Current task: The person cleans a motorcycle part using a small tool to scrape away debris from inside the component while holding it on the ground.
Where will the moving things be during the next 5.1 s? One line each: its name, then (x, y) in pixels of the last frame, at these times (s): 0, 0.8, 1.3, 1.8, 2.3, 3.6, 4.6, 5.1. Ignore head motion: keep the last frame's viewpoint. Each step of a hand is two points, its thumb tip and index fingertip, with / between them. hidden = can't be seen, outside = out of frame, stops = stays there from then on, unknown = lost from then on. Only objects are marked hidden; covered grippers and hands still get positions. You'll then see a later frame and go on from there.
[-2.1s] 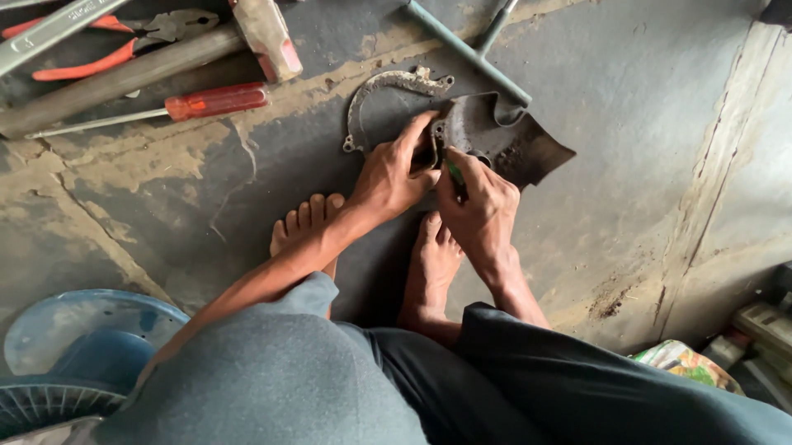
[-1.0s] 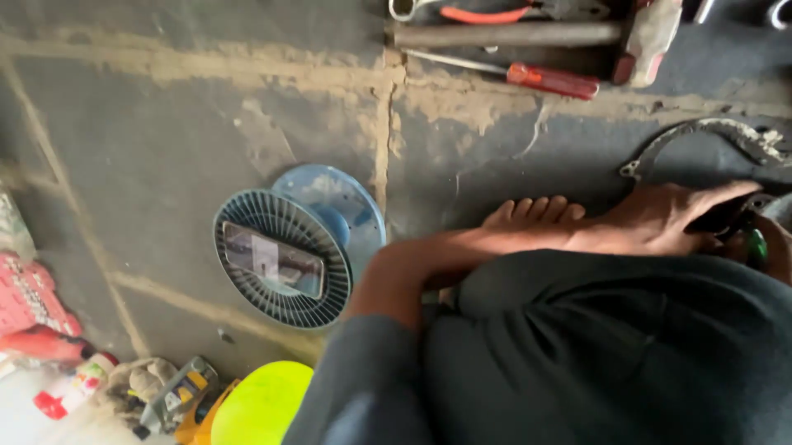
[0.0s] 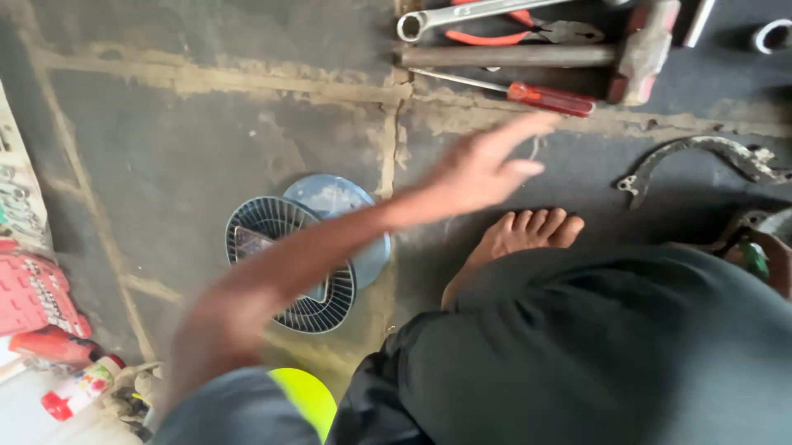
small green-handled screwdriver: (754, 257) (748, 238) (745, 242) (752, 240) (540, 174) (748, 250) (734, 251) (733, 254)
left hand: (534, 169)/(549, 119) (236, 233)/(261, 148) (239, 223)/(257, 148) (269, 227)/(230, 142) (377, 197)/(374, 183) (539, 214)/(559, 191) (548, 211)/(563, 193) (555, 212)/(570, 197)
right hand: (764, 243)/(779, 228) (736, 239)/(749, 225) (741, 241)/(749, 229) (745, 235)/(756, 222) (540, 178)/(558, 157) (740, 260)/(750, 240) (732, 250)/(740, 238) (730, 255)/(737, 242)

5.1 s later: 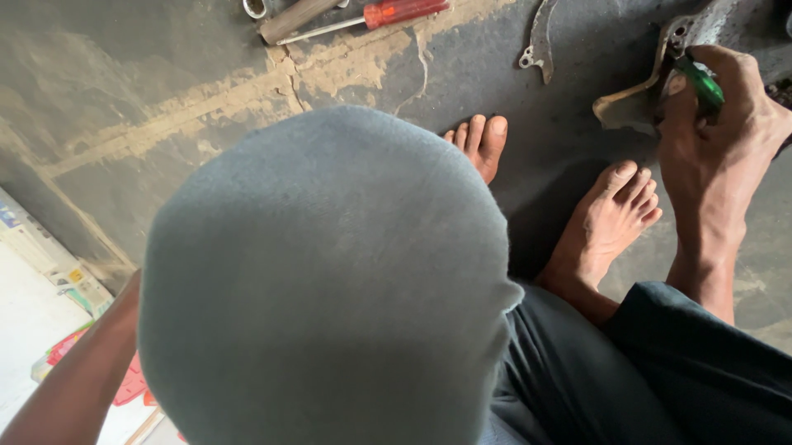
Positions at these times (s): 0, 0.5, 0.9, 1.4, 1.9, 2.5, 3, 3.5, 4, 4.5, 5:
black motorcycle sprocket cover: (738, 40) (738, 40) (738, 40) (738, 40) (756, 54) (773, 64) (784, 66) (782, 57) (750, 60) (742, 60) (742, 67)
small green-handled screwdriver: (700, 80) (689, 87) (681, 110) (669, 64) (683, 13) hidden hidden hidden hidden hidden hidden
left hand: (497, 137)/(498, 114) (483, 139)/(482, 130) (499, 121)/(544, 32) (596, 122)/outside (603, 122)/outside (584, 120)/outside (593, 118)/outside (586, 109)/outside (589, 109)/outside (593, 104)/outside (595, 102)/outside
right hand: (699, 83)/(698, 64) (672, 86)/(687, 59) (665, 116)/(694, 85) (659, 69)/(681, 35) (671, 25)/outside (673, 21)/(701, 1) (712, 16)/outside (719, 13)/outside outside (711, 0)/outside (718, 2)/outside

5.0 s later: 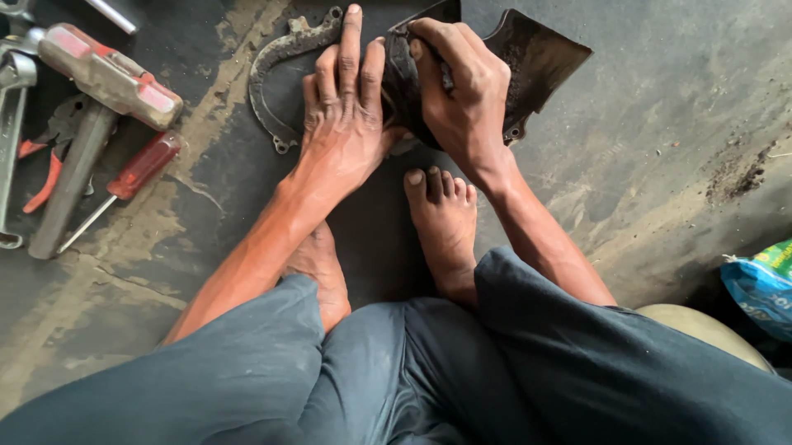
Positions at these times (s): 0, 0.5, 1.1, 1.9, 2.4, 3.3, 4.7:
black motorcycle sprocket cover: (470, 79) (468, 81) (475, 77) (476, 81) (476, 84) (473, 83) (450, 38)
left hand: (403, 128)/(372, 44) (404, 130)/(375, 44) (404, 129)/(372, 45) (409, 130)/(381, 44) (406, 130)/(387, 43) (405, 130)/(384, 45) (365, 61)/outside
right hand: (417, 41)/(416, 24) (423, 34)/(427, 17) (413, 40)/(423, 27) (426, 45)/(439, 42) (423, 45)/(432, 40) (421, 46)/(429, 42) (390, 9)/outside

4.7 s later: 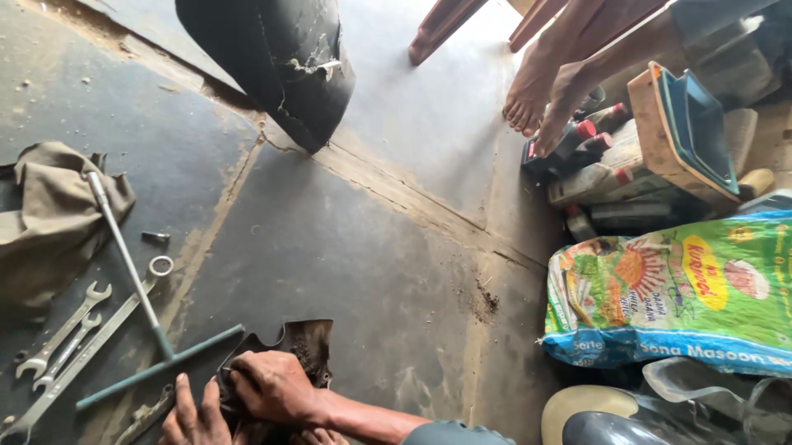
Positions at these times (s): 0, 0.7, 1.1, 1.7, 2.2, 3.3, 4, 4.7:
black motorcycle sprocket cover: (282, 365) (316, 360) (318, 358) (316, 358) (317, 359) (322, 358) stops
small green-handled screwdriver: hidden (283, 359) (285, 350) (281, 340) (263, 336) (285, 355) hidden hidden
left hand: (244, 407)/(212, 384) (291, 420)/(245, 376) (293, 419)/(248, 373) (292, 415)/(246, 371) (286, 411)/(244, 371) (287, 413)/(248, 371) stops
right hand: (232, 383)/(234, 374) (274, 366)/(268, 353) (274, 358)/(274, 345) (271, 348)/(272, 341) (255, 347)/(263, 349) (279, 357)/(275, 345) (283, 363)/(273, 357) (284, 362)/(273, 356)

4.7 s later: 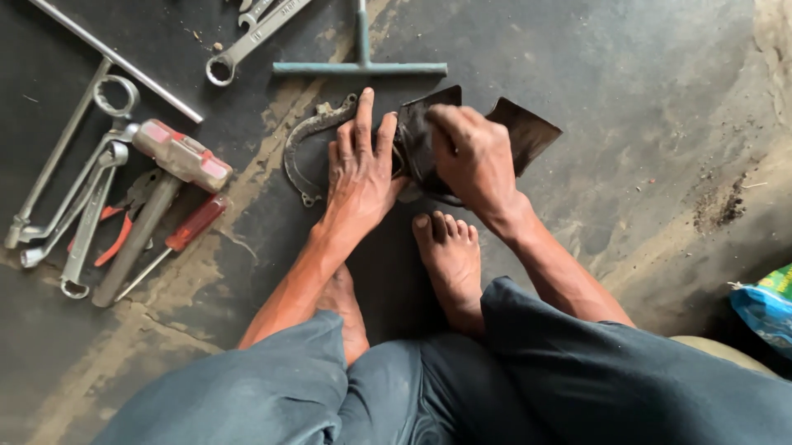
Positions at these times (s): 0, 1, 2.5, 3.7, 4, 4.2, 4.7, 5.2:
right hand: (434, 128)/(429, 114) (422, 116)/(422, 103) (422, 114)/(420, 103) (418, 119)/(418, 111) (423, 139)/(419, 134) (426, 135)/(425, 134) (416, 124)/(414, 117) (421, 129)/(417, 119)

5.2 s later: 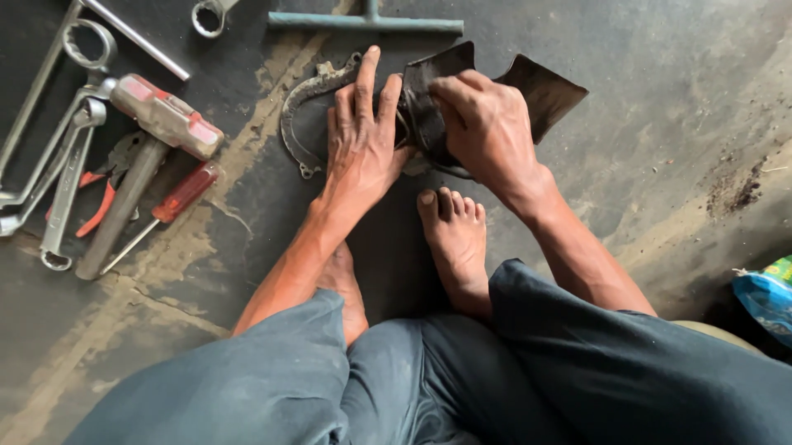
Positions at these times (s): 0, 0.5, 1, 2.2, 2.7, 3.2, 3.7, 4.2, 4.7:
black motorcycle sprocket cover: (483, 108) (481, 106) (481, 103) (482, 105) (476, 106) (465, 126) (452, 131) (449, 140) (447, 142)
small green-handled screwdriver: hidden (427, 83) hidden hidden hidden (456, 81) (449, 87) hidden hidden
left hand: (406, 148)/(393, 76) (407, 148)/(393, 74) (407, 146)/(392, 73) (412, 146)/(394, 73) (405, 149)/(394, 74) (404, 160)/(399, 76) (390, 147)/(401, 56) (389, 152)/(392, 68) (387, 153)/(391, 71)
right hand: (437, 96)/(433, 84) (434, 92)/(428, 82) (428, 80)/(426, 68) (439, 98)/(438, 91) (450, 84)/(449, 74) (451, 85)/(453, 70) (439, 94)/(442, 79) (430, 103)/(435, 95) (433, 93)/(439, 91)

